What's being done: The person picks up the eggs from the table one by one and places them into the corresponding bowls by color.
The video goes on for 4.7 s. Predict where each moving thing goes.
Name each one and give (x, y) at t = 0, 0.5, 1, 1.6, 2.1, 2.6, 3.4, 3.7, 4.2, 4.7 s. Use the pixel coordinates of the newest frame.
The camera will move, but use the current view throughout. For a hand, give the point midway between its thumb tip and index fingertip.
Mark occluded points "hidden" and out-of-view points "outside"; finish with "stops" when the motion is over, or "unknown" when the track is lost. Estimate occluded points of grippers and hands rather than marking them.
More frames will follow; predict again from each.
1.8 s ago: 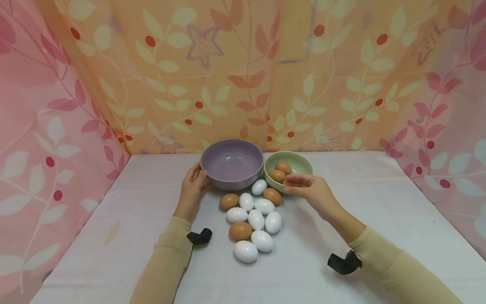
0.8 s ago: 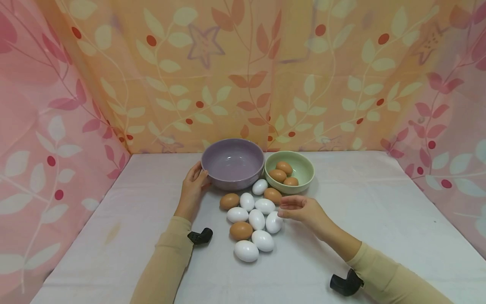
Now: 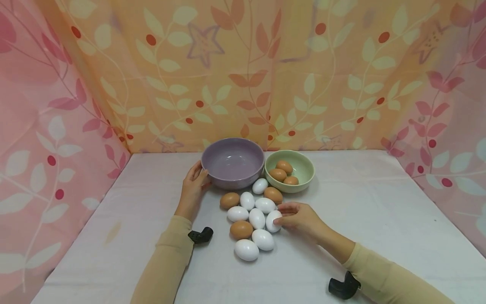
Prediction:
white egg: (274, 221) (274, 222) (276, 220) (266, 186) (252, 170) (242, 166) (235, 167) (233, 169) (234, 173) (234, 173)
right hand: (274, 217) (272, 219) (274, 217) (265, 183) (252, 168) (240, 163) (232, 166) (230, 167) (230, 173) (232, 175)

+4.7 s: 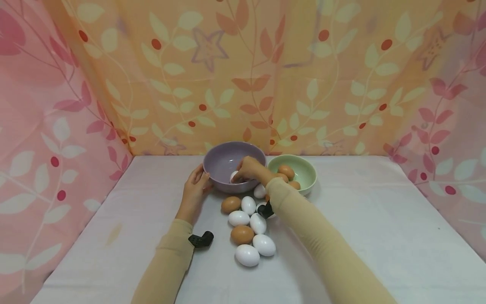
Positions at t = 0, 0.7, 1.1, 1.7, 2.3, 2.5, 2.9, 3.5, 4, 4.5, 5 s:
white egg: (264, 245) (264, 245) (264, 245) (264, 245) (264, 245) (264, 245) (264, 245) (264, 245) (264, 244) (264, 245) (263, 230)
right hand: (234, 179) (241, 172) (260, 188) (270, 207) (269, 224) (269, 226) (268, 232) (265, 239) (264, 243) (263, 244) (264, 229)

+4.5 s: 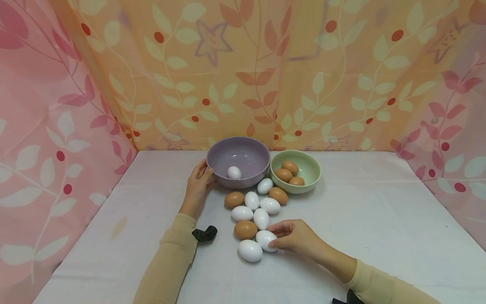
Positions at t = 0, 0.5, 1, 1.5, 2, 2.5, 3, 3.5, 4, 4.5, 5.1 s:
white egg: (267, 241) (266, 227) (259, 195) (255, 176) (252, 169) (248, 159) (245, 155) (242, 156) (241, 158) (240, 161) (239, 165)
right hand: (266, 240) (267, 225) (260, 194) (256, 174) (252, 166) (249, 159) (245, 155) (242, 155) (241, 156) (240, 161) (240, 166)

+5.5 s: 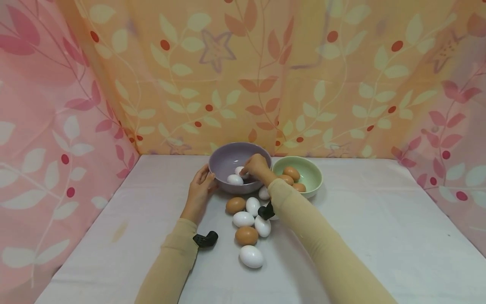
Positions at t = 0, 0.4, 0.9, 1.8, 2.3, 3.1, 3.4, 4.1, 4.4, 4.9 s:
right hand: (241, 173) (241, 162) (250, 183) (257, 219) (257, 232) (258, 247) (257, 250) (255, 255) stops

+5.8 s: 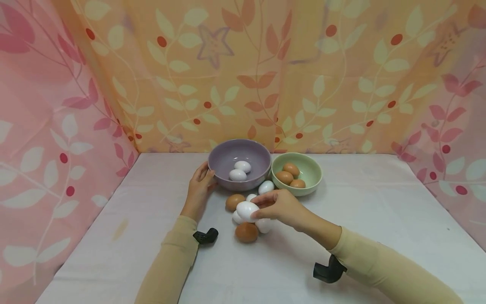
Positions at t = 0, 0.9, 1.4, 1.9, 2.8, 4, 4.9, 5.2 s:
white egg: (248, 212) (238, 177) (233, 168) (230, 162) (228, 162) (229, 172) stops
right hand: (250, 211) (238, 176) (233, 167) (231, 161) (228, 162) (228, 172) (233, 160) (245, 175)

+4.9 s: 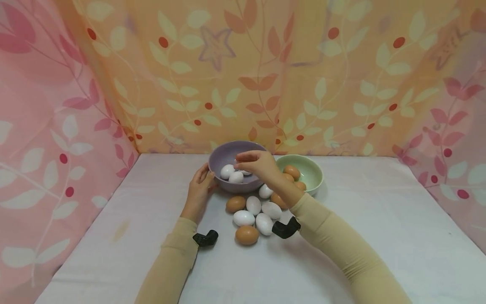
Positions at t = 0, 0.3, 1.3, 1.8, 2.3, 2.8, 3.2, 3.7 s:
right hand: (234, 162) (246, 177) (267, 207) (268, 215) (266, 219) (264, 220) (264, 222) (263, 225)

